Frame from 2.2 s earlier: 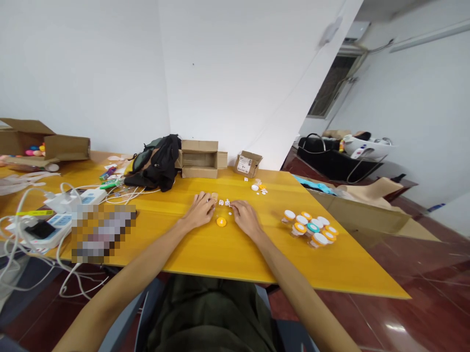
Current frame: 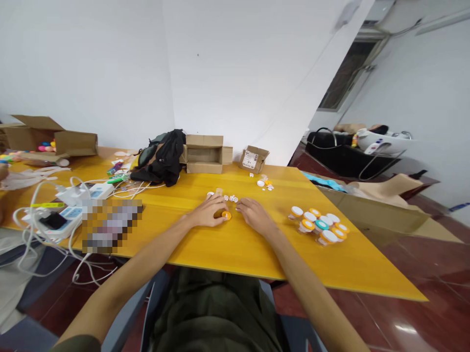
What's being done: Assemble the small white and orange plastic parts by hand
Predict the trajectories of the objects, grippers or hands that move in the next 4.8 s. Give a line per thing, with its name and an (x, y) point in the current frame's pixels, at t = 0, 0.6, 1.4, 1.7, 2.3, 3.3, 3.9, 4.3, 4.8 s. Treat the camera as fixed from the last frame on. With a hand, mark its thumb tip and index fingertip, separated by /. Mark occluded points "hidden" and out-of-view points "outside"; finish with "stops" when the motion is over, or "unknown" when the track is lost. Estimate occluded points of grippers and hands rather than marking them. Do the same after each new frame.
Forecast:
left hand: (226, 218)/(227, 216) (226, 218)/(227, 216) (228, 219)/(226, 218) (227, 219)/(226, 219) (227, 219)/(227, 219) (228, 219)/(230, 216) (217, 205)/(218, 209) (218, 207)/(218, 209) (225, 211)/(226, 215)
right hand: (237, 209)/(234, 213) (234, 213)/(233, 217) (227, 214)/(229, 216) (227, 216)/(229, 218) (229, 216)/(229, 218) (232, 214)/(230, 218) (232, 211)/(230, 215) (230, 212)/(228, 215) (224, 220)/(224, 215)

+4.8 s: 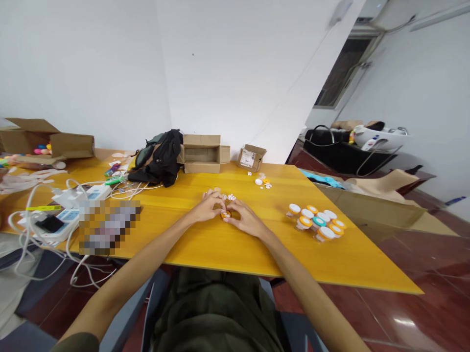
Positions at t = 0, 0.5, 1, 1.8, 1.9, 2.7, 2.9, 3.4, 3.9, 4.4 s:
right hand: (223, 219)/(223, 215) (223, 219)/(223, 215) (223, 219)/(223, 215) (222, 219)/(222, 215) (222, 219)/(222, 215) (223, 220)/(222, 215) (223, 217)/(223, 213) (231, 207)/(229, 210) (230, 209)/(228, 212) (224, 219)/(224, 214)

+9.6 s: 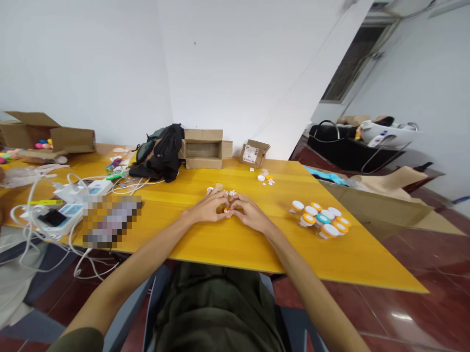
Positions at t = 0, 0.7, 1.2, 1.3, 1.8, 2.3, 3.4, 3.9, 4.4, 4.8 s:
left hand: (231, 217)/(226, 213) (231, 216)/(226, 213) (230, 216)/(227, 214) (230, 216)/(228, 213) (228, 215)/(229, 213) (228, 215)/(229, 213) (230, 214)/(229, 210) (228, 212)/(227, 214) (227, 211)/(225, 213) (220, 206)/(219, 208)
right hand: (229, 211)/(229, 213) (230, 211)/(231, 214) (232, 208)/(232, 211) (234, 206)/(234, 209) (237, 202)/(237, 205) (234, 206)/(233, 208) (233, 206)/(230, 210) (226, 215)/(226, 212) stops

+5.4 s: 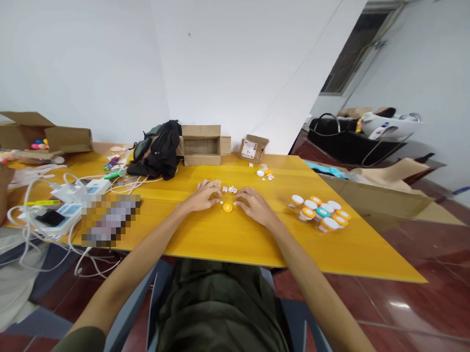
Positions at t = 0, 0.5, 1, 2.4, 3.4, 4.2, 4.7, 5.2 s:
left hand: (218, 201)/(220, 201) (222, 203)/(221, 206) (222, 202)/(221, 206) (219, 201)/(220, 204) (230, 211)/(227, 208) (230, 210)/(228, 208) (226, 210)/(228, 205) (218, 202)/(220, 204)

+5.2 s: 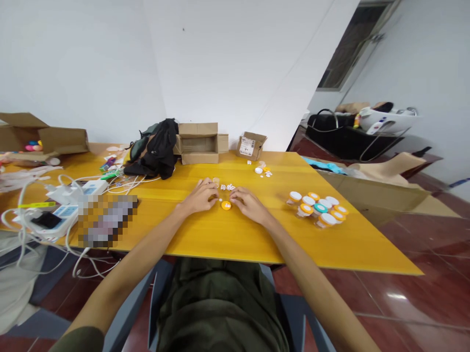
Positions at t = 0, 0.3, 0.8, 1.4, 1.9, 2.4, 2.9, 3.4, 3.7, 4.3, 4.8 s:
left hand: (216, 200)/(219, 202) (218, 199)/(218, 203) (221, 202)/(222, 204) (223, 200)/(224, 203) (225, 202)/(225, 207) (225, 201)/(225, 207) (225, 203)/(227, 208) (225, 203)/(226, 206) (221, 198)/(223, 202) (216, 198)/(219, 203) (215, 197)/(216, 203)
right hand: (230, 199)/(228, 204) (230, 200)/(228, 205) (229, 200)/(227, 204) (225, 209)/(223, 205) stops

